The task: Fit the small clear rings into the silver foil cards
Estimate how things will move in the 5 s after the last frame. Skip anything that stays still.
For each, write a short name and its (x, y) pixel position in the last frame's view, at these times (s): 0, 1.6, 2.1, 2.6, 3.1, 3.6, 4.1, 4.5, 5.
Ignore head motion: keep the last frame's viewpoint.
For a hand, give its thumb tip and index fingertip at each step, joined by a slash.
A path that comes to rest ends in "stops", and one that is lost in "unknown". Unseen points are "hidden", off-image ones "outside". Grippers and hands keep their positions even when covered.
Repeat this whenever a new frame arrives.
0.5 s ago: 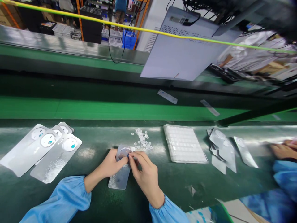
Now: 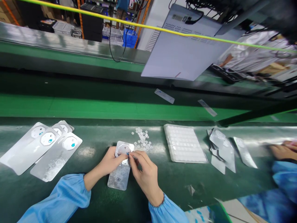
silver foil card: (120, 166) hidden hidden hidden (120, 174) (120, 172) (121, 174) (123, 169) (124, 170)
right hand: (132, 157)/(129, 155) (155, 164)/(154, 167) unknown

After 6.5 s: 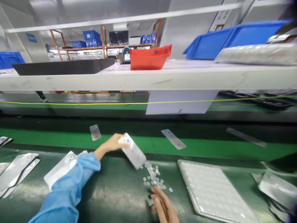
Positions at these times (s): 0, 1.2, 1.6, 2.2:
silver foil card: (132, 151) hidden hidden (132, 215)

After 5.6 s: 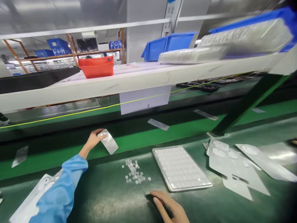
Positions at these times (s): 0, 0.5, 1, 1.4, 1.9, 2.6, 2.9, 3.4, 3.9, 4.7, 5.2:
silver foil card: (109, 141) (122, 222) outside outside outside outside outside outside outside stops
left hand: (109, 135)/(107, 133) (120, 194)/(119, 182) (122, 210)/(122, 186) (121, 205)/(121, 184) (124, 198)/(119, 180) (123, 204)/(121, 183) (123, 209)/(121, 182) (124, 212)/(122, 183) (125, 212)/(122, 184) (123, 214)/(122, 184) (122, 212)/(121, 184)
right hand: (155, 201)/(149, 194) (127, 210)/(124, 215) (130, 209)/(129, 204) outside outside outside/(170, 220) (126, 208)/(121, 200) (127, 209)/(122, 204) (127, 209)/(122, 207) (127, 211)/(122, 208) (129, 213)/(122, 211)

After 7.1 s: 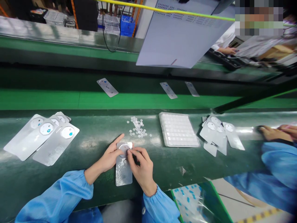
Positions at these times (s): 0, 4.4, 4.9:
silver foil card: (124, 164) (209, 127) (209, 127)
right hand: (130, 153)/(128, 151) (218, 215)/(222, 212) outside

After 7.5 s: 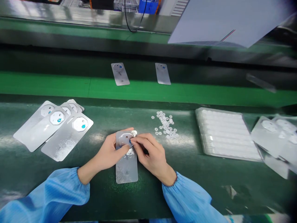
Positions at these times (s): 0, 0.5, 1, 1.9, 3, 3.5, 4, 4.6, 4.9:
silver foil card: (127, 157) (127, 158) (127, 157) (127, 155) hidden hidden (276, 128) stops
silver foil card: (120, 74) (120, 74) (120, 74) (120, 74) (120, 74) (133, 100) (149, 133) (128, 163) (130, 164)
left hand: (132, 146)/(134, 131) (133, 147)/(134, 130) (133, 147)/(134, 130) (131, 145)/(132, 129) (202, 181)/(178, 137) unknown
right hand: (135, 142)/(129, 141) (135, 143)/(129, 140) (135, 142)/(131, 142) (139, 142)/(136, 144) unknown

